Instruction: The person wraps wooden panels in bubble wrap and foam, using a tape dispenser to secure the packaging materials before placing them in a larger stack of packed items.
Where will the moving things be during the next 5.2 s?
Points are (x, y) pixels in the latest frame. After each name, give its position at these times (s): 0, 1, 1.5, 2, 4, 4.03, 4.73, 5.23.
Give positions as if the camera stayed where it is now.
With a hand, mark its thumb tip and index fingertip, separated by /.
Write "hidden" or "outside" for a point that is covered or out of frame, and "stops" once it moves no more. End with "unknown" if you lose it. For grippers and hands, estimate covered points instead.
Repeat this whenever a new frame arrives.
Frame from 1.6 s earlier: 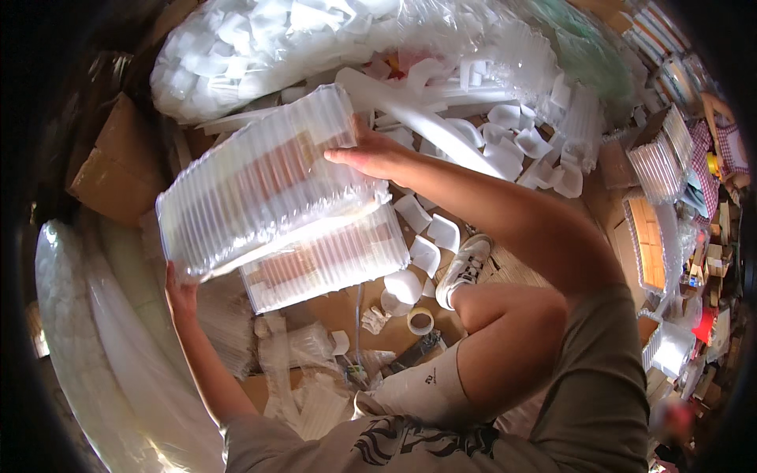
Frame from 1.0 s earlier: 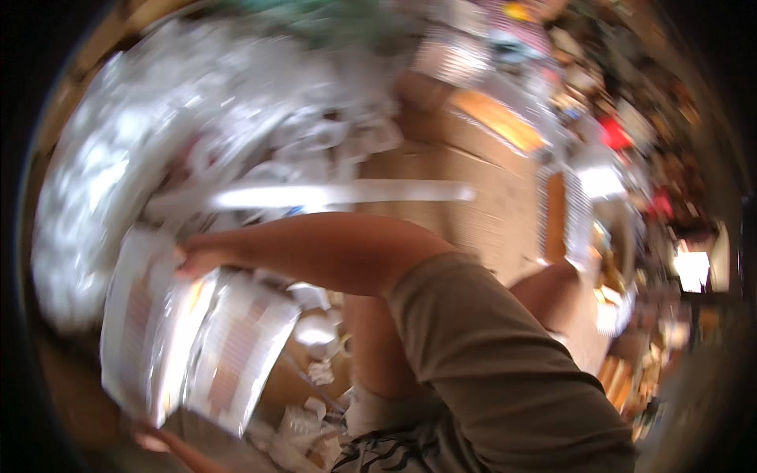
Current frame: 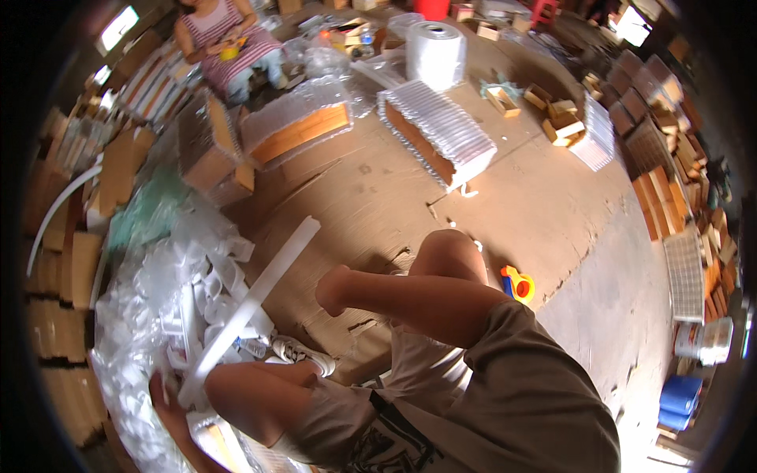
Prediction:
wooden drawer cabinet in air-column sleeve: (435, 135) (435, 135) (435, 135) (432, 130) (381, 261) (374, 268) (352, 263) (345, 257)
left hand: (168, 390)/(162, 378) (304, 267)/(307, 259) (292, 310)/(286, 289) (292, 310)/(285, 285) (294, 278)/(292, 286) (293, 283)/(289, 291) (278, 278)/(276, 277) (234, 349)/(235, 353)
right hand: (334, 307)/(338, 302) (301, 307)/(293, 308) (446, 181)/(454, 191) (464, 174)/(471, 177) (454, 191)/(452, 201) (440, 191)/(444, 200) (406, 215)/(409, 200) (387, 208)/(385, 195)

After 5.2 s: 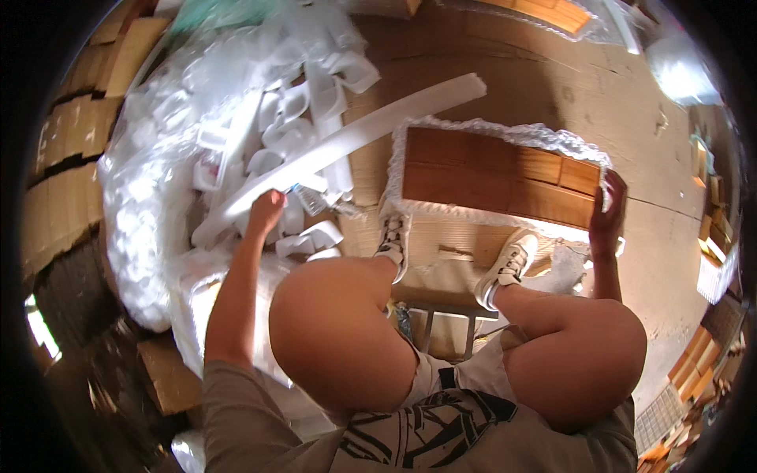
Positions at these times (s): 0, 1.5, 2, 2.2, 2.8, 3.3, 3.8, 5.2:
white foam corner protector: hidden (384, 161) (456, 159) (449, 124) (399, 128) (402, 142) (398, 126) (399, 132)
left hand: (285, 198)/(283, 201) (369, 186)/(348, 147) (409, 168)/(399, 144) (403, 147)/(392, 127) (406, 148)/(397, 122) (407, 153)/(406, 122) (410, 152)/(408, 115) (400, 157)/(394, 116)
right hand: (600, 188)/(607, 172) (456, 189)/(433, 155) (474, 180)/(468, 136) (460, 141)/(464, 105) (417, 148)/(404, 120) (412, 162)/(404, 136) (408, 139)/(399, 108) (406, 160)/(400, 127)

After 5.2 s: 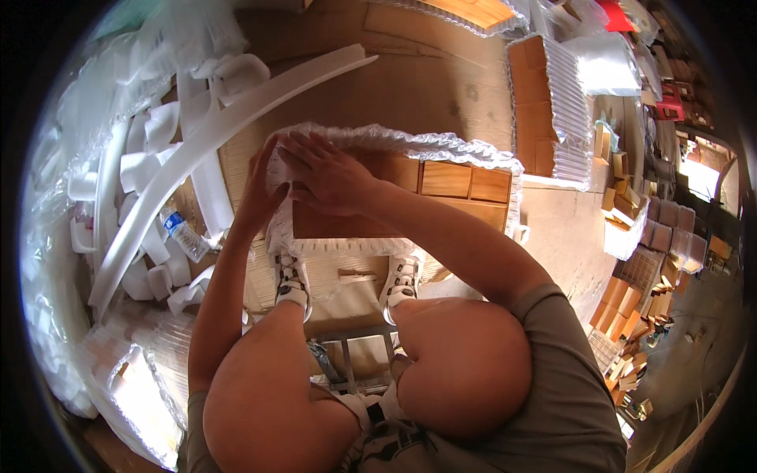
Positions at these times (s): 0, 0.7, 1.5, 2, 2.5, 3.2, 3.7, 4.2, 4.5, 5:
white foam corner protector: (284, 163) (310, 159) stops
left hand: (284, 186)/(275, 137) (278, 185)/(271, 145) (279, 181)/(271, 144) (369, 205)/(383, 169) (368, 191)/(388, 160) (305, 190)/(332, 176) (322, 206)/(344, 184) (327, 211)/(350, 187) (326, 211)/(354, 187) (319, 237)/(328, 236)
right hand: (293, 194)/(284, 154) (454, 136)/(455, 137) (423, 202)/(429, 172) (425, 245)/(420, 231) (426, 245)/(420, 232) (407, 191)/(402, 163) (403, 180)/(401, 158) (405, 162)/(400, 153) (416, 201)/(406, 172) (398, 298)/(402, 293)

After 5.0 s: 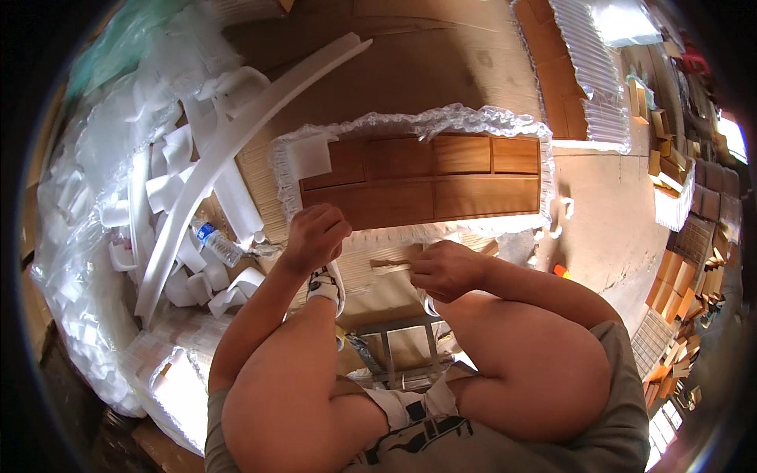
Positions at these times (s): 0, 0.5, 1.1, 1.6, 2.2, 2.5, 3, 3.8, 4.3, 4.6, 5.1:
wooden drawer cabinet in air-column sleeve: (416, 177) (416, 177) (416, 177) (416, 177) (416, 177) (416, 177) (416, 177) (416, 177) (418, 178) (412, 116) (404, 118)
left hand: (335, 231)/(343, 230) (354, 202)/(372, 174) (372, 185)/(383, 151) (376, 183)/(385, 148) (374, 186)/(384, 148) (374, 183)/(384, 149) (378, 268)/(371, 268) (374, 254)/(369, 257) (278, 155)/(298, 152) (234, 168)/(242, 147) (276, 173)/(273, 154)
right hand: (426, 288)/(428, 283) (429, 287)/(432, 283) (428, 282)/(432, 278) (427, 280)/(430, 276) (441, 245)/(431, 234) (459, 195)/(462, 157) (435, 285)/(435, 279) (437, 278)/(441, 272) (545, 134)/(534, 142) (577, 139)/(555, 120) (527, 138)/(529, 120)

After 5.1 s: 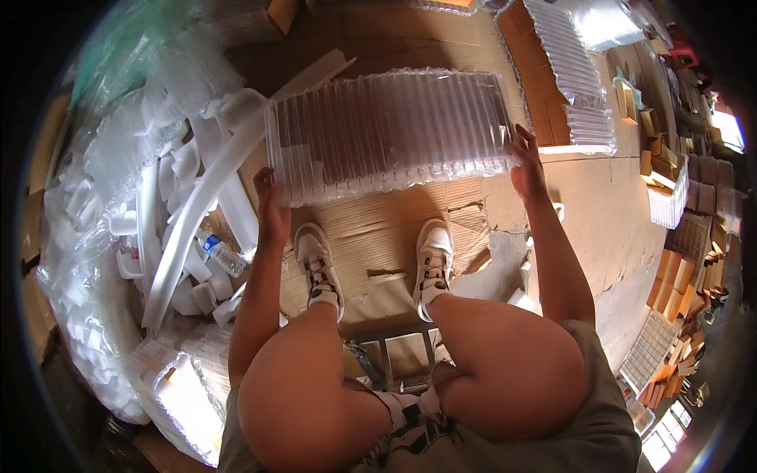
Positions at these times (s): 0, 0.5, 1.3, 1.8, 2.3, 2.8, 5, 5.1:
wooden drawer cabinet in air-column sleeve: (393, 134) (394, 142) (401, 135) (409, 135) (400, 135) (397, 137) (400, 127) (398, 130)
left hand: (277, 187)/(274, 169) (288, 198)/(275, 175) (317, 207)/(316, 182) (360, 147)/(378, 122) (366, 138)/(381, 119) (367, 147)/(381, 123) (365, 138)/(380, 118) (365, 139)/(381, 119)
right hand: (511, 147)/(513, 129) (513, 160)/(521, 137) (507, 186)/(502, 185) (378, 178)/(375, 180) (377, 168)/(378, 165) (383, 171)/(380, 169) (422, 168)/(411, 166) (400, 198)/(390, 186)

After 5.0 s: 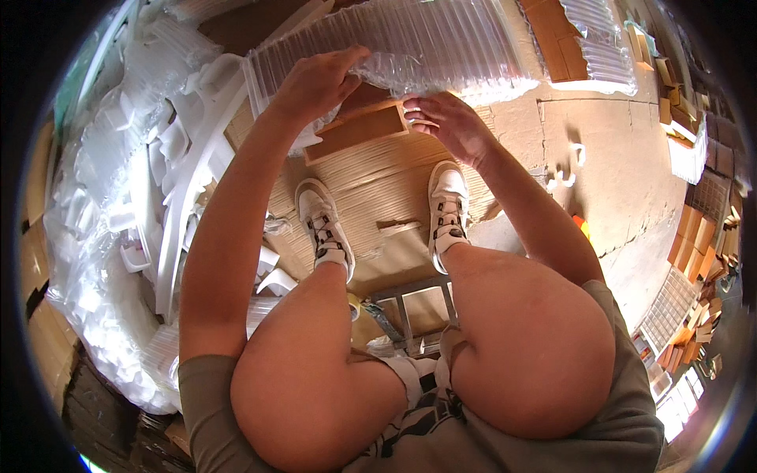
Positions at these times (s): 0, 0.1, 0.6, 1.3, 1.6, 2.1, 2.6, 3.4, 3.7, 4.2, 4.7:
wooden drawer cabinet in air-column sleeve: (393, 61) (391, 64) (390, 66) (395, 63) (383, 81) (373, 72) (381, 64) (379, 72) stops
long wooden drawer: (356, 132) (356, 132) (356, 132) (356, 132) (356, 132) (356, 132) (356, 132) (346, 117) (355, 106) stops
left hand: (354, 78)/(369, 54) (355, 78)/(369, 55) (348, 65)/(362, 49) (344, 57)/(358, 43) (330, 38)/(343, 26) (311, 10)/(313, 8) (302, 9)/(309, 7) (314, 13)/(315, 13) (317, 14)/(317, 16) (316, 19)/(316, 18) (315, 24)/(317, 22)
right hand: (424, 104)/(412, 103) (403, 139)/(390, 128) (444, 106)/(436, 95) (462, 82)/(453, 74) (473, 44)/(467, 50) (476, 46)/(463, 49) (425, 106)/(408, 101) (361, 137)/(344, 120) (372, 177)/(355, 169) (362, 140)/(324, 109) (428, 108)/(432, 75)

